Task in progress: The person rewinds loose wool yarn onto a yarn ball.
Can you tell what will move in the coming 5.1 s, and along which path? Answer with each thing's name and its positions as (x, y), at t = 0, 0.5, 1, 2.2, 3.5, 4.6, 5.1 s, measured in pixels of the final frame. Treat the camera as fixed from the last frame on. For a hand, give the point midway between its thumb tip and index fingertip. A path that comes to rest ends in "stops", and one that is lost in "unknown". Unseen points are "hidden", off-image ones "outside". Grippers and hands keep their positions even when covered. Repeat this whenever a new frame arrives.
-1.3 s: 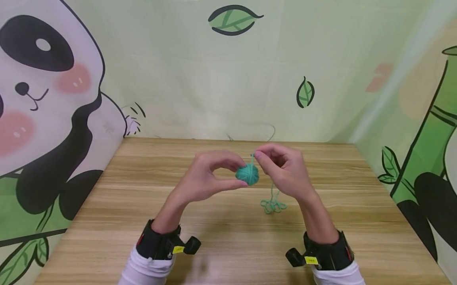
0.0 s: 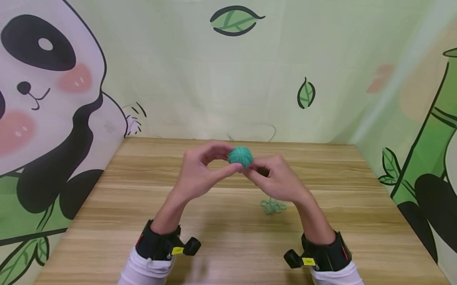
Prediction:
teal yarn ball: (241, 157) (237, 154) (239, 157) (249, 181) (240, 156) (244, 167) (249, 180)
left hand: (235, 158) (233, 156) (235, 159) (243, 180) (234, 159) (239, 168) (243, 179)
right hand: (241, 174) (240, 172) (246, 166) (256, 152) (239, 180) (254, 160) (253, 155)

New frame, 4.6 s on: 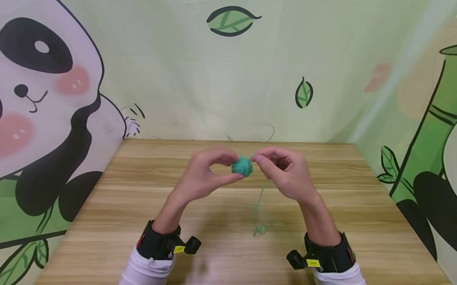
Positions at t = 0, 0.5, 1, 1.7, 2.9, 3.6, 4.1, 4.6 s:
teal yarn ball: (242, 167) (247, 180) (246, 173) (242, 161) (237, 154) (245, 170) (247, 177) (248, 180)
left hand: (238, 168) (241, 179) (237, 174) (235, 163) (232, 157) (239, 172) (240, 177) (239, 179)
right hand: (252, 160) (251, 155) (240, 165) (236, 176) (242, 171) (251, 161) (247, 161) (246, 161)

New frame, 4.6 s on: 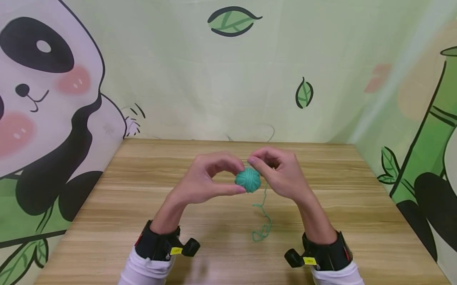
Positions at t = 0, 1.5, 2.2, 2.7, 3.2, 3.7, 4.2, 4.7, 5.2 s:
teal yarn ball: (248, 180) (236, 157) (238, 158) (241, 167) (245, 179) (245, 179) (243, 174) (235, 157) (235, 154)
left hand: (239, 179) (230, 158) (232, 161) (235, 169) (238, 178) (236, 178) (234, 174) (228, 160) (229, 156)
right hand: (246, 161) (239, 176) (243, 169) (251, 163) (250, 160) (247, 160) (244, 159) (237, 176) (238, 176)

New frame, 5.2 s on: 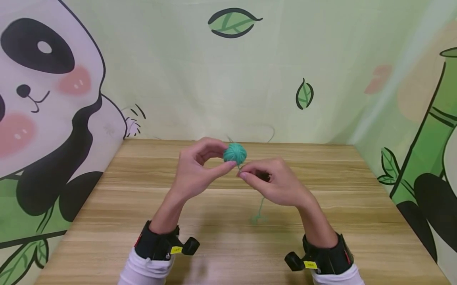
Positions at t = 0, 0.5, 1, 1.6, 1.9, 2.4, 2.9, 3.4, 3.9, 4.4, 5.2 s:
teal yarn ball: (235, 154) (237, 157) (241, 164) (246, 178) (246, 179) (242, 167) (236, 154) (238, 155) (244, 170) (247, 179) (243, 172)
left hand: (229, 156) (231, 159) (235, 167) (237, 178) (237, 178) (234, 168) (230, 157) (232, 159) (236, 171) (238, 178) (234, 172)
right hand: (238, 177) (242, 169) (249, 163) (246, 162) (244, 162) (240, 170) (235, 177) (240, 173) (248, 163) (247, 163) (240, 167)

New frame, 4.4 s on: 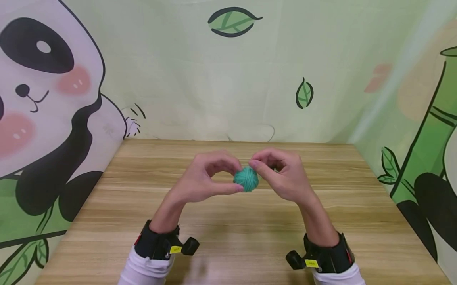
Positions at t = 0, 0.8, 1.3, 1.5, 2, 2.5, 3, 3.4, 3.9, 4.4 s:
teal yarn ball: (246, 179) (243, 172) (238, 159) (237, 155) (237, 154) (239, 157) (240, 162) (243, 169) (245, 176) (248, 181)
left hand: (237, 178) (233, 172) (230, 161) (229, 157) (230, 157) (232, 160) (234, 165) (236, 170) (237, 176) (239, 180)
right hand: (247, 163) (240, 167) (235, 177) (233, 177) (237, 176) (242, 170) (244, 168) stops

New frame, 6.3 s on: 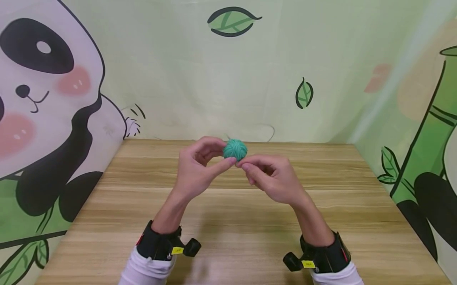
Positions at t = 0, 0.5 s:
right hand: (238, 167) (245, 156)

